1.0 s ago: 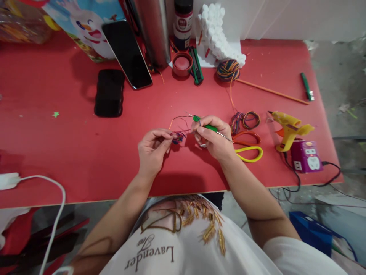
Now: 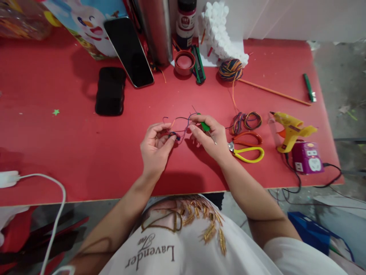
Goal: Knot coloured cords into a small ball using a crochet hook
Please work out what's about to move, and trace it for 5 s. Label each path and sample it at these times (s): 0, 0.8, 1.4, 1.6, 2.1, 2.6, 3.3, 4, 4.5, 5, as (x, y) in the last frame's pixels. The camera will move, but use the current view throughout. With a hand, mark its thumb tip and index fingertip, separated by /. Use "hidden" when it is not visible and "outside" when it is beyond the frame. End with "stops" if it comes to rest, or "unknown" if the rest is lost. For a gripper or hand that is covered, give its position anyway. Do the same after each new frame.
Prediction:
green-handled crochet hook: (205, 127) (198, 135) (207, 131) (208, 129) (229, 118) (204, 133) (203, 133) (202, 133) (205, 128) (201, 133)
small knotted multicoloured cord piece: (174, 136) (183, 138) (192, 140) (191, 139) (182, 128) (186, 131) (185, 137) (186, 137) (190, 134) (186, 137)
left hand: (176, 136)/(169, 126) (181, 139)/(177, 121) (189, 136)/(186, 139) (186, 128)/(188, 133) (181, 131)/(179, 128) (181, 129)/(183, 130) (186, 134)/(186, 134) (183, 131)/(187, 132) (189, 136)/(183, 134) (187, 138)/(186, 134)
right hand: (190, 126)/(190, 120) (184, 139)/(183, 134) (195, 138)/(188, 135) (198, 136)/(190, 132) (211, 115)/(211, 110) (188, 137)/(191, 132) (190, 144)/(190, 136) (188, 145)/(191, 139) (193, 136)/(193, 129) (188, 139)/(190, 136)

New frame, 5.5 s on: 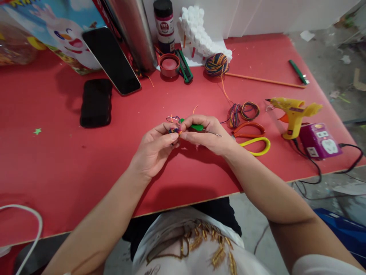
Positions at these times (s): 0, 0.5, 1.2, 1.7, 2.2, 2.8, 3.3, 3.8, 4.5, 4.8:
green-handled crochet hook: (194, 127) (215, 109) (195, 128) (210, 124) (200, 131) (207, 127) (209, 121) (259, 90) (203, 137) (193, 143)
small knotted multicoloured cord piece: (176, 132) (171, 133) (175, 134) (173, 139) (176, 139) (177, 131) (176, 131) (164, 120) (163, 123) (167, 123)
left hand: (179, 135)/(177, 130) (175, 135)/(174, 132) (175, 135)/(179, 136) (174, 135)/(177, 140) (177, 136)/(180, 140) (180, 134)/(173, 131) (181, 134)/(176, 130) (167, 122)/(159, 120) (169, 123)/(165, 121) (170, 122)/(167, 122)
right hand: (179, 136)/(182, 134) (217, 90)/(203, 103) (185, 133)/(175, 116) (190, 125)/(189, 125) (181, 137)/(180, 135) (188, 128)/(184, 127) (191, 122)/(187, 120) (278, 65)/(238, 76) (190, 129)/(177, 128) (182, 139)/(170, 131)

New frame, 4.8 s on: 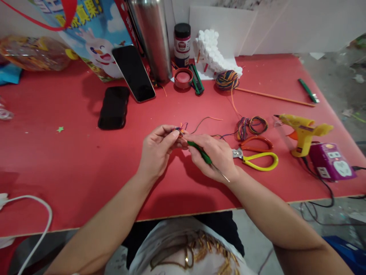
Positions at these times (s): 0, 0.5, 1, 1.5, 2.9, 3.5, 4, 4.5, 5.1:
green-handled crochet hook: (202, 153) (194, 153) (183, 169) (187, 175) (214, 141) (238, 113) (258, 127) (222, 140) (222, 140)
small knotted multicoloured cord piece: (179, 132) (178, 135) (183, 143) (190, 147) (176, 134) (189, 149) (190, 143) (192, 154) (197, 151)
left hand: (182, 131)/(178, 131) (181, 131)/(178, 134) (189, 140)/(185, 144) (193, 147)/(191, 149) (183, 136)/(180, 135) (198, 154)/(192, 151) (193, 146)/(190, 143) (200, 162)/(196, 159) (199, 158)/(199, 146)
right hand: (191, 149)/(182, 140) (179, 168)/(190, 135) (193, 146)/(196, 122) (191, 140)/(193, 139) (205, 132)/(200, 141) (244, 100)/(231, 109) (246, 112)/(243, 93) (202, 141)/(195, 142) (202, 140)/(193, 144)

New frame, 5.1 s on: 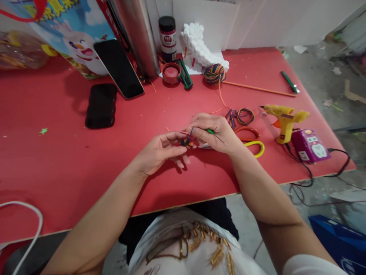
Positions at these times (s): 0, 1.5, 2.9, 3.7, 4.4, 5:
green-handled crochet hook: (209, 131) (205, 132) (223, 117) (218, 119) (208, 135) (203, 141)
small knotted multicoloured cord piece: (187, 143) (184, 146) (156, 142) (162, 136) (178, 138) (176, 136)
left hand: (190, 149)/(190, 139) (189, 149)/(187, 144) (161, 141)/(158, 138) (168, 141)/(167, 124) (175, 141)/(177, 140) (179, 140)/(176, 137)
right hand: (191, 132)/(183, 136) (186, 130)/(182, 131) (236, 100)/(212, 94) (231, 101)/(204, 107) (184, 140)/(182, 140) (184, 144)/(183, 143)

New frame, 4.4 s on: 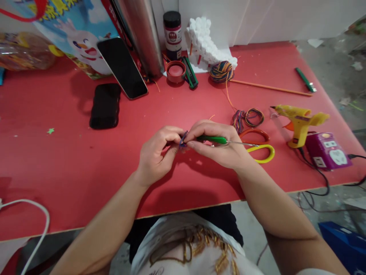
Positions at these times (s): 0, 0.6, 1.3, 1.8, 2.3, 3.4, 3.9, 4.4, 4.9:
green-handled crochet hook: (214, 140) (208, 145) (214, 142) (212, 143) (211, 138) (213, 137) (212, 126) (226, 126) (211, 145)
small knotted multicoloured cord piece: (182, 142) (180, 140) (183, 141) (184, 143) (184, 138) (183, 144) (182, 146) (172, 135) (170, 134)
left hand: (179, 145)/(181, 144) (183, 144)/(180, 141) (183, 145)/(182, 144) (184, 146)/(184, 145) (189, 141)/(183, 137) (189, 147)/(186, 143) (191, 152)/(187, 145) (182, 137)/(178, 133) (179, 135)/(175, 131)
right hand: (188, 144)/(187, 145) (188, 149)/(187, 147) (190, 142)/(192, 142) (190, 143)/(189, 144) (191, 130)/(190, 132) (194, 126)/(181, 120) (205, 113)/(189, 112) (234, 97)/(199, 111) (195, 137)/(188, 134)

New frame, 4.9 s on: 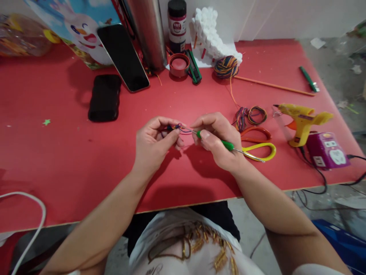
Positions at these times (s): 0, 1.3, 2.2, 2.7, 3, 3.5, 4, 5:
green-handled crochet hook: (216, 141) (197, 145) (201, 137) (197, 137) (203, 137) (211, 134) (213, 129) (201, 132)
small knotted multicoloured cord piece: (173, 128) (175, 133) (181, 122) (173, 119) (173, 122) (184, 123) (187, 126) (178, 125)
left hand: (183, 130)/(178, 126) (177, 125)/(179, 127) (182, 127)/(181, 121) (184, 129)/(183, 122) (190, 130)/(178, 122) (194, 132)/(194, 135) (177, 125)/(182, 133) (169, 113)/(173, 123)
right hand: (200, 132)/(192, 128) (185, 148)/(190, 143) (191, 135)/(187, 137) (189, 134)/(184, 138) (196, 133)/(185, 135) (205, 129)/(194, 139) (204, 121)/(197, 140) (194, 129)/(187, 138)

